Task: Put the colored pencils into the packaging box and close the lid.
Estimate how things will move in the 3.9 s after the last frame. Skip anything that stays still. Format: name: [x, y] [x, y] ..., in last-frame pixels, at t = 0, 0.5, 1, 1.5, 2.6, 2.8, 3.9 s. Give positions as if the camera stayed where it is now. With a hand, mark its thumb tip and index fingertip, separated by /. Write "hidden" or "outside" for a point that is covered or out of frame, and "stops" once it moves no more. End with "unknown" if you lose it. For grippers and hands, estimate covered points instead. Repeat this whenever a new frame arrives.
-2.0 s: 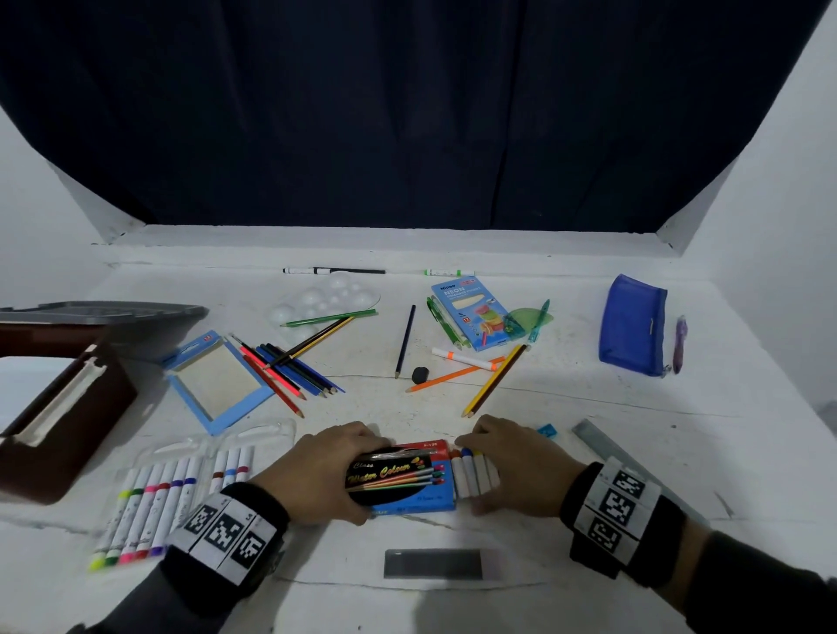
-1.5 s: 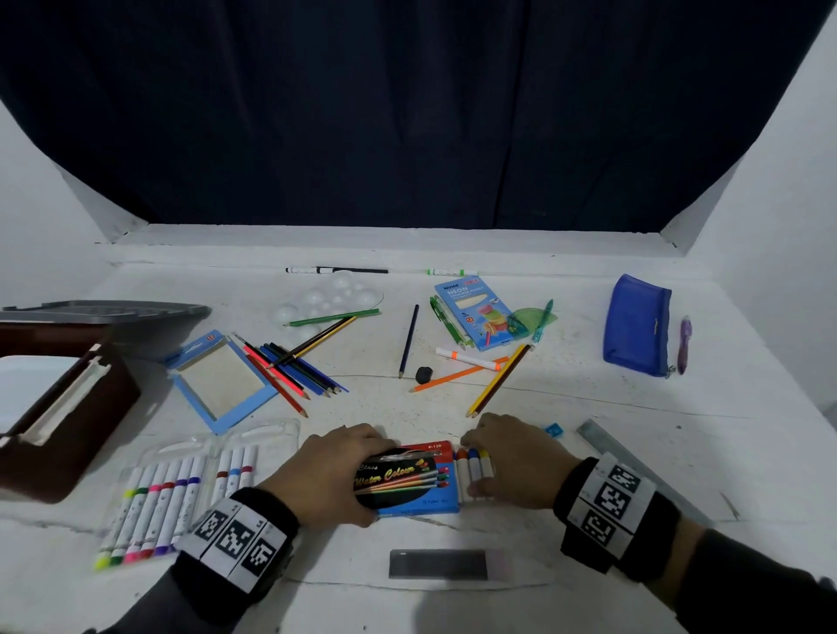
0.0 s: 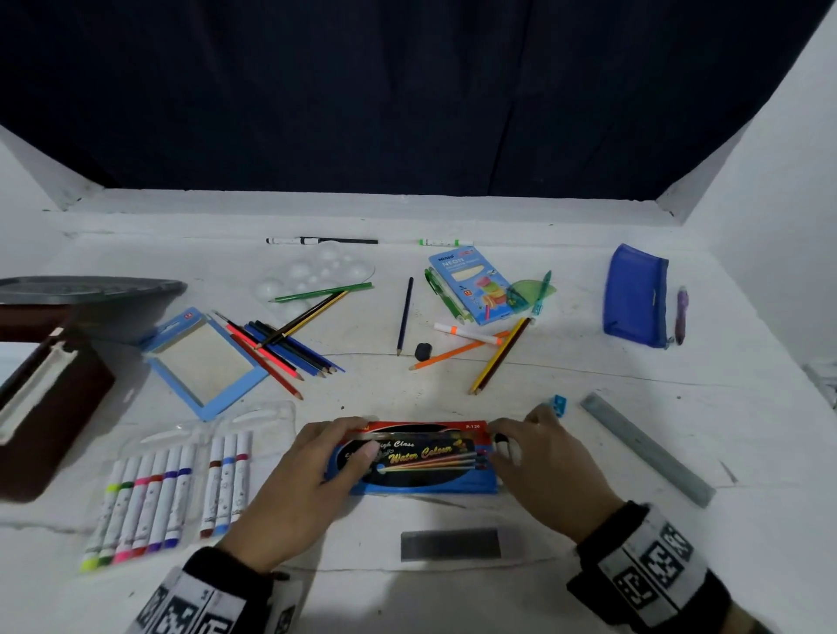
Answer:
water colour paint box: [416, 457] [417, 462] [387, 450] [144, 403] outside outside outside
left hand: [370, 449]/[380, 426] [361, 441]/[373, 432] [292, 436]/[300, 416] outside outside outside outside
right hand: [484, 447]/[480, 424] [445, 444]/[462, 403] [383, 505]/[386, 420] [73, 446]/[83, 381] outside outside outside

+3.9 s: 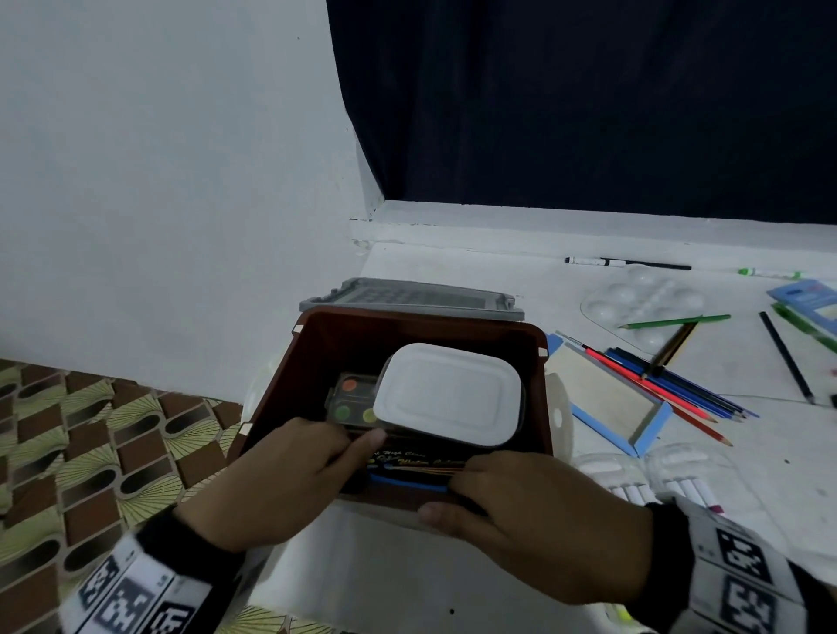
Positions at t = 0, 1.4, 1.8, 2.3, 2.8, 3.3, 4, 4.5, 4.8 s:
clear plastic marker case: [660, 503] [619, 538] [655, 528] [655, 531] [642, 525] stops
white marker with black ends: [595, 261] [595, 261] [595, 261] [595, 261] [595, 261] [605, 258] [746, 300] outside outside
left hand: [377, 434]/[334, 480] [762, 460]/[745, 450] [827, 526]/[767, 491] [804, 467]/[795, 479] outside/[833, 364] [619, 262]/[616, 262] [750, 288]/[756, 252] outside outside
right hand: [422, 512]/[454, 516] [771, 529]/[722, 498] outside/[814, 502] outside outside outside outside outside outside

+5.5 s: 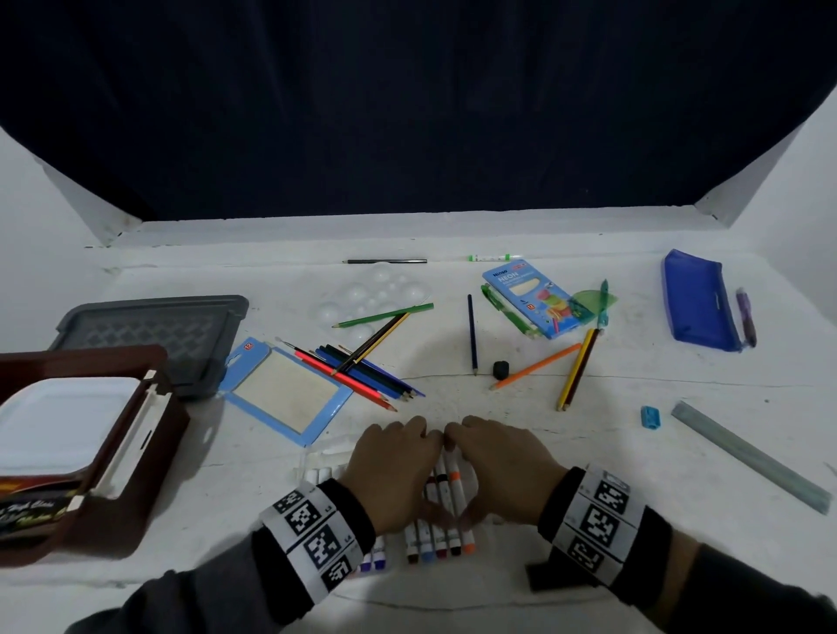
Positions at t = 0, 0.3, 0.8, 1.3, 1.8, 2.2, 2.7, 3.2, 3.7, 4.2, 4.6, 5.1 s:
clear plastic marker case: [396, 510] [396, 510] [396, 510] [396, 510] [396, 510] [396, 510] [396, 510] [394, 500] [402, 495] [371, 482] [382, 479] [377, 476]
white marker with green ends: [490, 258] [490, 258] [490, 258] [497, 269] [489, 270] [469, 466] [476, 503] [474, 498] [474, 498] hidden hidden hidden
left hand: [463, 513]/[440, 444] [456, 479]/[437, 440] [494, 265]/[494, 255] [489, 266]/[490, 260] [495, 267]/[492, 236] [476, 456]/[475, 418] [478, 483]/[459, 466] [367, 473]/[354, 425] [320, 530]/[297, 545] [355, 528]/[370, 475] [356, 561]/[371, 489] [343, 560]/[355, 477]
right hand: [448, 523]/[446, 444] [448, 474]/[448, 432] [538, 305]/[544, 292] [555, 287]/[541, 301] [527, 304]/[525, 290] [493, 449]/[484, 419] [475, 506]/[467, 442] [463, 502]/[451, 441] [465, 511]/[442, 417] [443, 494]/[444, 482] [405, 515]/[382, 430] [435, 547]/[408, 465]

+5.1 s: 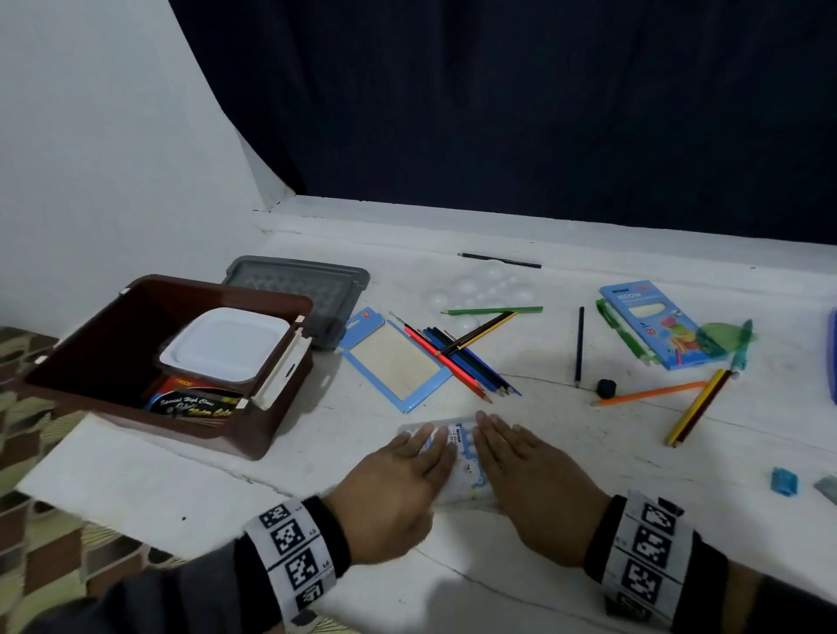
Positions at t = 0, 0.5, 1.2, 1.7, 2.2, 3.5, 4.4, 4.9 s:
clear plastic marker case: [455, 460] [443, 451] [131, 341] [146, 357] [161, 349] [201, 330] stops
blue pencil box inner tray: [394, 361] [394, 361] [394, 361] [394, 361] [394, 361] [395, 358] [431, 391] [435, 393]
blue Neon pencil box sleeve: [660, 324] [660, 324] [660, 324] [660, 324] [660, 324] [660, 324] [639, 342] [616, 321]
left hand: [425, 521]/[446, 451] [435, 504]/[443, 403] [78, 375]/[56, 316] [90, 382]/[93, 336] [104, 358]/[172, 345] [436, 401]/[438, 389] [439, 429]/[481, 373] [466, 433]/[477, 369]
right hand: [510, 540]/[496, 455] [489, 413]/[479, 377] [206, 333]/[210, 322] [224, 374]/[215, 324] [233, 385]/[229, 342] [648, 372]/[645, 358] [605, 358]/[640, 342] [588, 341]/[617, 297]

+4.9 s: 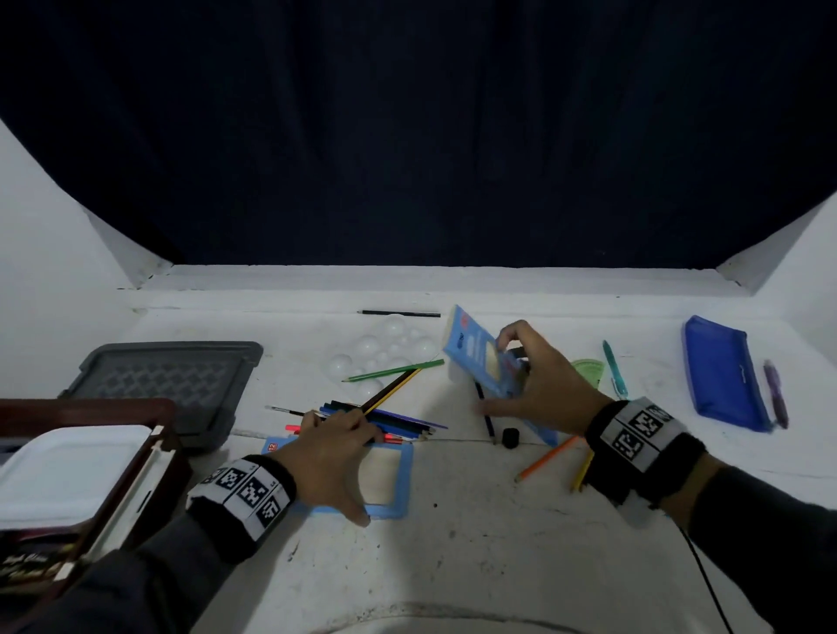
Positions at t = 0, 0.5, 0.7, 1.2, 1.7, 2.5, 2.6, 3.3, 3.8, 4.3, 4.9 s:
blue pencil box inner tray: [340, 477] [337, 489] [341, 496] [351, 532] [372, 556] [455, 468] [455, 476] [449, 506] stops
blue Neon pencil box sleeve: [504, 375] [501, 499] [506, 495] [494, 518] [516, 547] [510, 567] [495, 586] [459, 576] stops
red colored pencil: [366, 438] [366, 438] [366, 438] [366, 438] [366, 438] [366, 438] [352, 489] [350, 442] [346, 439] [339, 443] [405, 431]
black colored pencil: hidden hidden hidden hidden hidden hidden hidden hidden [374, 415] [385, 422] [481, 380]
left hand: [371, 525]/[381, 443] [381, 537]/[380, 444] [393, 549]/[392, 446] [408, 587]/[413, 479] [375, 608]/[375, 490] [362, 482]/[369, 450] [359, 500]/[362, 473] [350, 453]/[341, 461] [345, 442]/[340, 441] [339, 450]/[340, 452] [409, 412]/[411, 420]
right hand: [476, 405]/[499, 354] [484, 561]/[470, 438] [485, 560]/[472, 436] [483, 588]/[469, 456] [494, 621]/[478, 475] [515, 516]/[512, 471] [504, 547]/[501, 512] [424, 448]/[427, 442] [403, 429]/[407, 417] [408, 445]/[432, 432] [492, 353]/[497, 366]

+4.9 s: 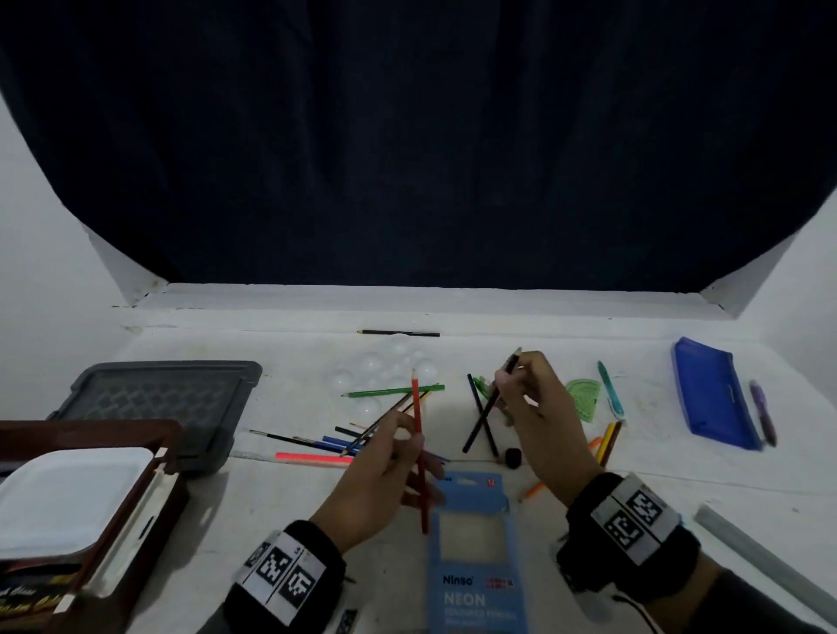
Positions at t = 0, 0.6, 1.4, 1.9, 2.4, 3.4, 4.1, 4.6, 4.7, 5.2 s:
red colored pencil: [420, 451] [470, 461] [443, 487] [439, 505] [439, 491] stops
black colored pencil: [492, 400] [499, 483] [465, 506] [437, 531] [439, 538] stops
neon pink colored pencil: [330, 459] [330, 459] [330, 459] [330, 459] [344, 465] [347, 447] [453, 517] [447, 515] [448, 515] [448, 557]
blue colored pencil: [373, 448] [373, 448] [373, 448] [373, 448] [378, 454] [408, 429] [482, 497] [456, 512] [454, 512] [450, 518]
left hand: [418, 432]/[420, 441] [464, 452]/[464, 458] [446, 535]/[426, 499] [427, 577]/[435, 497] [355, 475]/[356, 459] [358, 429]/[356, 429] [445, 490]/[439, 476] [451, 534]/[459, 484] [453, 550]/[456, 501] [429, 561]/[447, 536]
right hand: [500, 374]/[505, 386] [498, 442]/[501, 439] [462, 483]/[464, 454] [444, 542]/[442, 530] [412, 457]/[410, 462] [426, 388]/[431, 398] [488, 436]/[489, 420] [455, 480]/[453, 462] [454, 482]/[451, 455] [449, 517]/[455, 510]

